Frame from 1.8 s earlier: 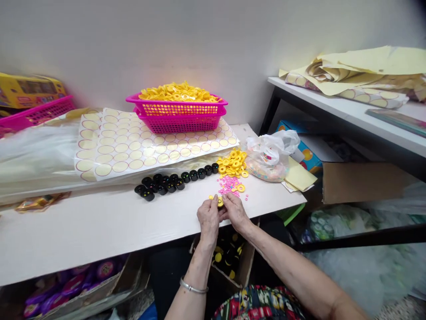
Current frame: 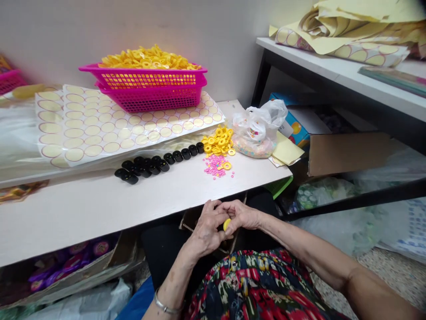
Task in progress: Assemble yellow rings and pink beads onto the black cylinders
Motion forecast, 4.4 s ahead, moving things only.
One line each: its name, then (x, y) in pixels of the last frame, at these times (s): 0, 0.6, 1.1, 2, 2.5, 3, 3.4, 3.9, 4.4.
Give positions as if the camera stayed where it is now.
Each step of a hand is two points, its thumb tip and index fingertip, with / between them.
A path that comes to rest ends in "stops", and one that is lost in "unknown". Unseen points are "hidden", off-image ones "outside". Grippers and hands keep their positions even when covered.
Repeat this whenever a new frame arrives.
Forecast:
black cylinder: (164, 165) (164, 165) (165, 164) (205, 180) stops
left hand: (232, 233)/(236, 228) (165, 171)/(162, 174) (171, 164)/(168, 169) (209, 184)/(206, 177) stops
right hand: (228, 236)/(218, 219) (222, 223)/(219, 218) (228, 166)/(227, 166) (234, 173)/(231, 176) (230, 177)/(229, 181) (230, 176)/(228, 180) (207, 177)/(207, 181) (209, 180)/(206, 183) (227, 163)/(227, 163)

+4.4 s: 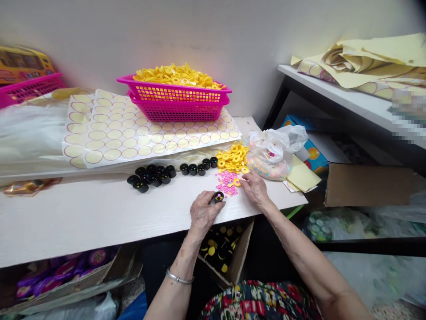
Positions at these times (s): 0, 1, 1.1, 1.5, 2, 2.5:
yellow ring with tab: (237, 182) (221, 202) (222, 198) (221, 195) (219, 197) (218, 197)
left hand: (222, 202)/(220, 196) (221, 199)/(217, 199) (221, 195)/(218, 197) (219, 193)/(218, 194) stops
right hand: (241, 181)/(241, 181) (220, 209)/(217, 202) (219, 204)/(218, 198) (220, 201)/(218, 195) (221, 190)/(218, 193) (218, 188)/(218, 193)

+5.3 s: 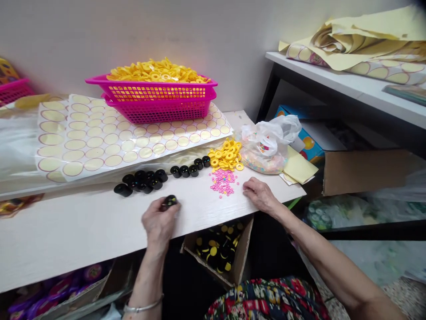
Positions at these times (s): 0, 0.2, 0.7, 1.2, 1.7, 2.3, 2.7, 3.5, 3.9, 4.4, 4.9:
black cylinder: (170, 202) (200, 200) (207, 200) (205, 200) (207, 198) (204, 200) (204, 200) (206, 203) (206, 203) (205, 201) (219, 226)
yellow ring with tab: (240, 166) (240, 166) (240, 166) (240, 166) (240, 168) (210, 214) (207, 204) (206, 200) (206, 200) (205, 197) (222, 223)
small pink bead: hidden hidden hidden hidden (208, 198) (205, 200) hidden hidden (206, 197) (206, 196) (222, 223)
left hand: (177, 202)/(169, 197) (204, 204)/(201, 197) (208, 204)/(209, 198) (209, 203)/(208, 196) (210, 203)/(207, 195) (218, 213)/(216, 211) (206, 200)/(203, 200) (206, 194)/(208, 195) (206, 192)/(206, 197) (208, 202)/(200, 197) (232, 228)/(227, 213)
right hand: (247, 191)/(246, 194) (245, 189)/(243, 194) (209, 197)/(208, 202) (208, 199)/(208, 203) (241, 167)/(242, 167) (221, 224)/(214, 224) (206, 210)/(208, 208) (206, 192)/(205, 196) (206, 191)/(207, 197) (207, 190)/(209, 196) (223, 196)/(223, 209)

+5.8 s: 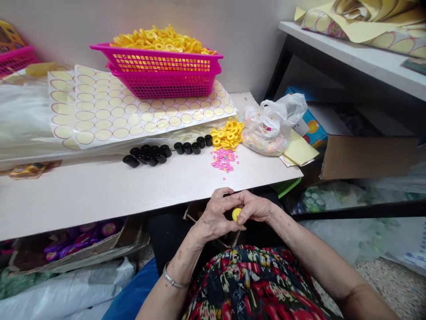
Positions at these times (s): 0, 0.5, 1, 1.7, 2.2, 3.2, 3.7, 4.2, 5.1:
black cylinder: (196, 148) (196, 148) (196, 148) (204, 165) (209, 172) stops
left hand: (244, 229)/(247, 204) (234, 229)/(237, 224) (198, 156)/(196, 157) (207, 167)/(204, 168) (212, 175)/(210, 173) (214, 177)/(212, 176) (212, 177)/(211, 177) (212, 178)/(212, 175) (213, 179)/(208, 169)
right hand: (240, 225)/(224, 212) (230, 231)/(219, 219) unknown

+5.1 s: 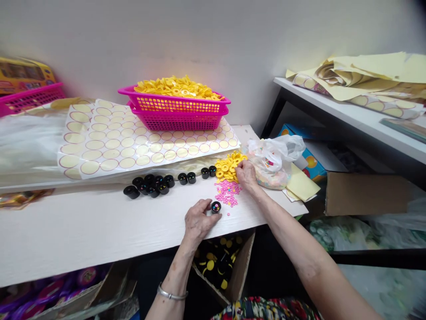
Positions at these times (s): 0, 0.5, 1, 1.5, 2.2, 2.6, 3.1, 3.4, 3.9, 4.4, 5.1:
black cylinder: (216, 207) (215, 208) (217, 207) (217, 207) (217, 209) (217, 209) (216, 210) (217, 210) (213, 216) (229, 246) (238, 254)
yellow ring with tab: hidden (237, 163) (237, 177) (217, 217) (217, 206) (217, 205) (216, 207) (217, 207) (214, 211) (234, 242) (245, 251)
small pink bead: (216, 207) (215, 207) (217, 208) (217, 207) (217, 205) (217, 205) (217, 205) (217, 205) (214, 211) (234, 242) hidden
left hand: (218, 215)/(214, 203) (217, 214)/(212, 200) (209, 205)/(205, 201) (217, 213)/(214, 212) (216, 202)/(212, 204) (217, 200)/(214, 206) (216, 199)/(214, 206) (217, 198)/(214, 206) (222, 217)/(216, 204) (234, 249)/(241, 233) (244, 257)/(251, 254)
right hand: (238, 168)/(237, 168) (236, 169)/(234, 166) (237, 178)/(239, 175) (216, 225)/(215, 218) (218, 211)/(218, 209) (217, 206)/(216, 206) (216, 200)/(217, 205) (215, 200)/(219, 203) (217, 202)/(220, 208) (239, 229)/(230, 233) (248, 262)/(233, 240)

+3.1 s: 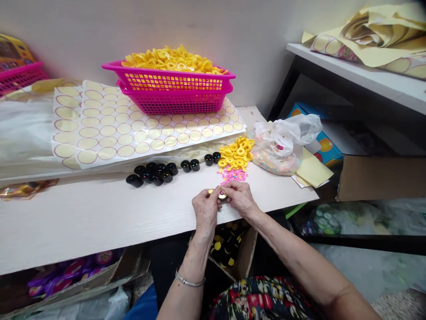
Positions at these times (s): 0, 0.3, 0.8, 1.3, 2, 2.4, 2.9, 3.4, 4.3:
black cylinder: (222, 198) (222, 197) (219, 204) (237, 235) (246, 243) (245, 243) (243, 251) (246, 256) hidden
yellow ring with tab: (222, 195) (222, 194) (219, 199) (241, 230) (252, 239) (250, 236) (249, 247) (251, 251) hidden
small pink bead: (222, 192) (222, 192) (219, 199) (241, 230) hidden hidden (249, 247) hidden hidden
left hand: (221, 187)/(219, 193) (222, 186)/(219, 194) (228, 204)/(221, 192) (242, 236)/(249, 221) (252, 244)/(259, 242) (250, 242)/(257, 240) (248, 250)/(256, 248) (251, 253)/(258, 252) (189, 183)/(187, 179)
right hand: (221, 188)/(222, 192) (220, 188)/(225, 191) (222, 190)/(225, 196) (247, 218)/(237, 221) (257, 250)/(240, 228) (252, 253)/(238, 227) (260, 238)/(234, 233) (252, 265)/(234, 237) (234, 234)/(223, 232)

